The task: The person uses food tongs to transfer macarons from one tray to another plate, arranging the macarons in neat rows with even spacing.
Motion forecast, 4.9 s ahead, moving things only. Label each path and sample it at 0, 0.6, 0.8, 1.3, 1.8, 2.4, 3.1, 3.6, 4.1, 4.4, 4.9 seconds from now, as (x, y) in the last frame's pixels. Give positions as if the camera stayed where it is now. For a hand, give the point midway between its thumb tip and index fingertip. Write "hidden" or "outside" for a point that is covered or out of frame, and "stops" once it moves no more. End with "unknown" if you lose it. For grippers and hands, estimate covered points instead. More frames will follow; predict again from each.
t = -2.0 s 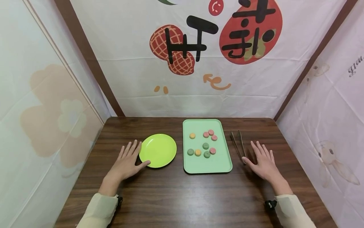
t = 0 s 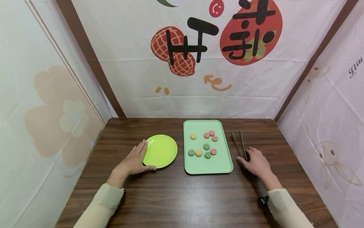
metal food tongs: (240, 147) (240, 146) (240, 146) (240, 145) (241, 145) (242, 142) (233, 140) (225, 140) (218, 141) (214, 141) (211, 141)
right hand: (235, 153) (236, 155) (237, 155) (239, 153) (240, 151) (241, 148) (231, 146) (223, 146) (216, 146) (213, 146) (209, 145)

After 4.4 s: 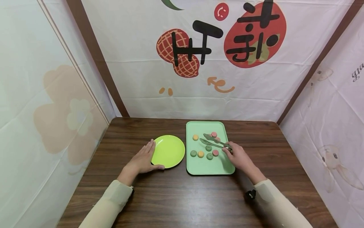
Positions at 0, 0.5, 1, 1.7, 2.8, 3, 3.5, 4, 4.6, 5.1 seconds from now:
metal food tongs: (216, 142) (213, 142) (211, 142) (210, 141) (206, 140) (204, 141) (198, 141) (192, 142) (184, 143) (178, 143)
yellow macaron: (196, 137) (196, 137) (196, 137) (195, 137) (192, 137) (190, 137) (184, 138) (177, 140) (170, 141) (165, 143)
right hand: (216, 147) (211, 146) (209, 146) (207, 144) (205, 143) (203, 145) (198, 145) (191, 146) (184, 147) (179, 147)

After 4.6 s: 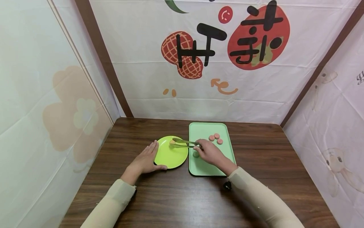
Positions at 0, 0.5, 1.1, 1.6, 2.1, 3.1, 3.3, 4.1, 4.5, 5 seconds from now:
metal food tongs: (187, 144) (181, 144) (178, 144) (177, 144) (179, 143) (197, 139) (202, 140) (219, 141) (222, 141) (224, 141)
yellow macaron: (173, 142) (168, 143) (165, 144) stops
right hand: (187, 148) (182, 147) (178, 147) (177, 147) (179, 146) (197, 144) (202, 143) (218, 146) (221, 146) (222, 145)

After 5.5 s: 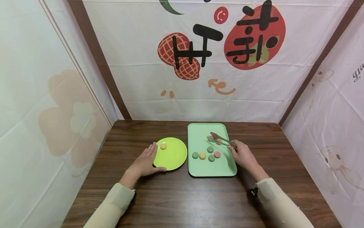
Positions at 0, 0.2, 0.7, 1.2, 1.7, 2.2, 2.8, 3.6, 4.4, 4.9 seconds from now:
metal food tongs: (222, 141) (222, 140) (221, 141) (221, 142) (223, 142) (223, 142) (223, 142) (220, 142) (215, 142) (211, 143)
pink macaron: (210, 138) (210, 138) (210, 138) (210, 138) (210, 138) (210, 138) (210, 138) (207, 138) (201, 139) (197, 140)
right hand: (221, 145) (221, 145) (220, 145) (220, 146) (221, 146) (221, 146) (221, 146) (219, 146) (214, 147) (210, 147)

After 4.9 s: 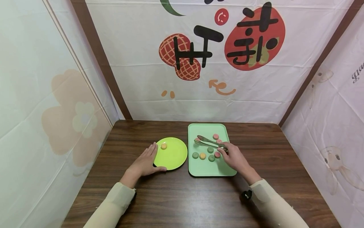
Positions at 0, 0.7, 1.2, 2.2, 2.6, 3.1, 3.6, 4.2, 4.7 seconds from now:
metal food tongs: (211, 143) (204, 144) (201, 144) (193, 145) (190, 144) (187, 145) (184, 145) stops
pink macaron: (197, 140) (190, 141) (186, 142) (180, 143) (176, 143) (174, 144) stops
right hand: (210, 147) (204, 150) (200, 149) (192, 148) (189, 149) (186, 148) (184, 148) stops

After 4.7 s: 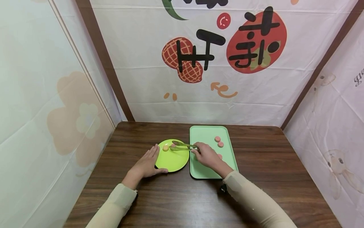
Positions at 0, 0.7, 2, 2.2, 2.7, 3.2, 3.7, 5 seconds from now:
metal food tongs: (185, 147) (189, 146) (205, 144) (208, 143) (216, 142) (220, 141) (225, 140) (228, 140)
right hand: (185, 150) (189, 150) (205, 148) (208, 147) (216, 146) (220, 145) (224, 144) (226, 144)

